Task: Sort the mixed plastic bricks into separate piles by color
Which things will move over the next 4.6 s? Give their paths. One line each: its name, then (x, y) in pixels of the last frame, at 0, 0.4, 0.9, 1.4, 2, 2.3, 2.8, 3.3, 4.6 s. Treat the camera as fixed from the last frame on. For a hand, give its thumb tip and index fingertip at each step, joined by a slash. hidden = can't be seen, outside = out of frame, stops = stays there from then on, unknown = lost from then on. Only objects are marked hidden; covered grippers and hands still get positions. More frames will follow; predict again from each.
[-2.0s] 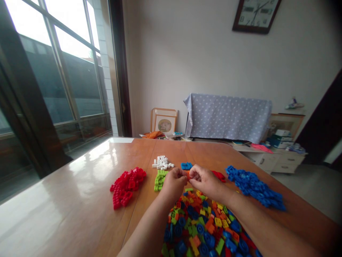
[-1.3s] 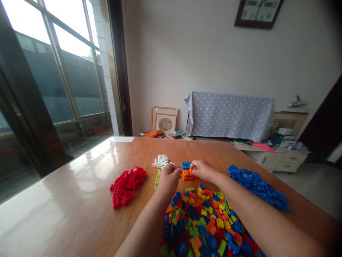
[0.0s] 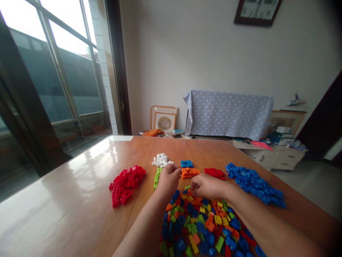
lime green brick: (188, 187) (188, 187) (188, 187) (188, 187) (188, 187) (198, 186) (209, 195) (188, 177) (167, 173)
left hand: (181, 171)/(180, 172) (181, 170)/(180, 172) (181, 171)/(179, 172) (180, 171)/(179, 172) (179, 170)/(179, 171) (189, 175)/(189, 176) (206, 199)/(207, 195) (184, 181)/(184, 179) (163, 174)/(166, 173)
right hand: (197, 195)/(193, 195) (194, 176)/(194, 175) (189, 173)/(190, 173) (192, 171)/(193, 173) (196, 189)/(194, 188) (204, 188)/(203, 189) (215, 197)/(215, 199) (213, 192)/(212, 193) (219, 187)/(217, 189)

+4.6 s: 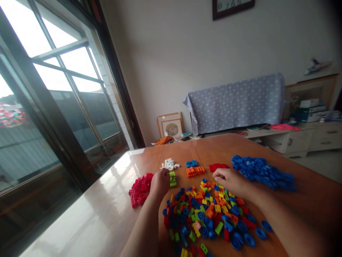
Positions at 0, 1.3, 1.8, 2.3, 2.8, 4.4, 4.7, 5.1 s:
left hand: (168, 176)/(170, 174) (204, 198)/(205, 196) (198, 190)/(201, 190) (189, 187)/(193, 187) (191, 196)/(193, 196) (177, 170)/(177, 171) stops
right hand: (217, 179)/(217, 182) (212, 189)/(207, 188) (218, 180)/(215, 180) (221, 183)/(218, 184) (216, 186)/(214, 187) (196, 169)/(198, 172) (196, 168)/(199, 171) (196, 178)/(197, 180)

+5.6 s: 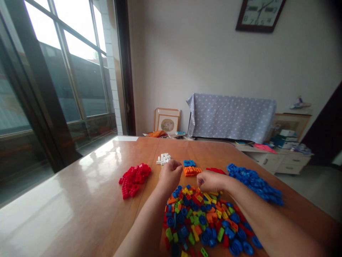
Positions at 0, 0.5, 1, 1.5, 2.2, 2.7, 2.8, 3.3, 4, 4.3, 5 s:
orange brick: hidden hidden hidden hidden hidden hidden hidden (195, 188) (199, 175) (198, 175) (199, 178)
right hand: (204, 191)/(201, 190) (203, 200)/(200, 192) (202, 182)/(201, 182) (203, 175)/(203, 178) (197, 177)/(200, 179) (202, 183)/(202, 184) (203, 185)/(203, 186) (197, 189)/(195, 187) (202, 177)/(202, 176) (202, 176)/(203, 178) (203, 179)/(203, 180)

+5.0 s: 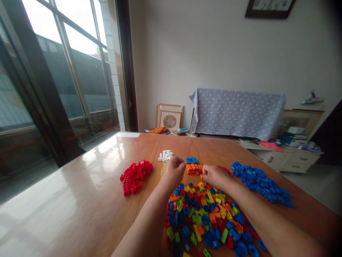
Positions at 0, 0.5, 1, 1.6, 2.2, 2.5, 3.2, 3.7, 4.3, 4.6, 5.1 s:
left hand: (185, 165)/(184, 166) (185, 165)/(184, 165) (185, 165)/(184, 166) (184, 165)/(184, 167) (185, 165)/(185, 167) (185, 165)/(185, 167) (185, 166)/(185, 167) (186, 167)/(186, 168) (199, 183)/(199, 179) (204, 185)/(204, 182) (205, 186)/(204, 183)
right hand: (205, 177)/(206, 178) (207, 173)/(206, 176) (207, 174)/(205, 176) (198, 187)/(197, 185) (208, 175)/(207, 174) (209, 178)/(209, 179) (206, 174)/(210, 177) (218, 172)/(222, 177) (240, 181)/(233, 178) (233, 191)/(223, 183) (230, 189)/(227, 185)

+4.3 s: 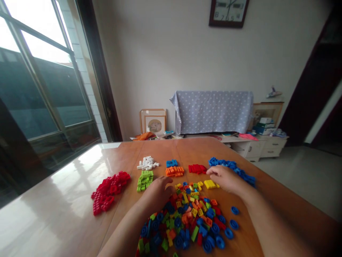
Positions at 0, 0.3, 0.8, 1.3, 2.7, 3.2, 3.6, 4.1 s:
yellow brick: (200, 184) (200, 184) (203, 183) (216, 177) (213, 181) hidden hidden hidden
left hand: (172, 187)/(174, 182) (176, 189)/(178, 185) (177, 189)/(178, 186) (177, 190)/(178, 187) (175, 195)/(177, 194) (175, 196)/(176, 195) (175, 193)/(177, 192) (164, 186)/(167, 180)
right hand: (212, 177)/(207, 175) (206, 188)/(197, 182) (204, 187)/(201, 183) (216, 179)/(214, 175) (217, 182)/(213, 181) (211, 180)/(205, 176) (206, 184)/(200, 181) (199, 187)/(195, 184)

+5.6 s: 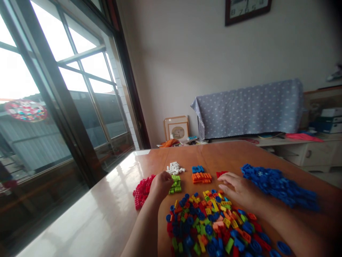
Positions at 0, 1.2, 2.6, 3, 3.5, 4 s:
lime green brick: hidden hidden (209, 197) (207, 197) (212, 193) (172, 177)
left hand: (172, 181)/(171, 181) (179, 184)/(180, 185) (212, 200)/(217, 198) (212, 197)/(217, 197) (208, 194)/(212, 196) (168, 177)/(170, 176)
right hand: (222, 186)/(218, 182) (235, 194)/(235, 196) (219, 194)/(222, 199) (217, 191)/(222, 199) (216, 193)/(226, 202) (225, 188)/(229, 194)

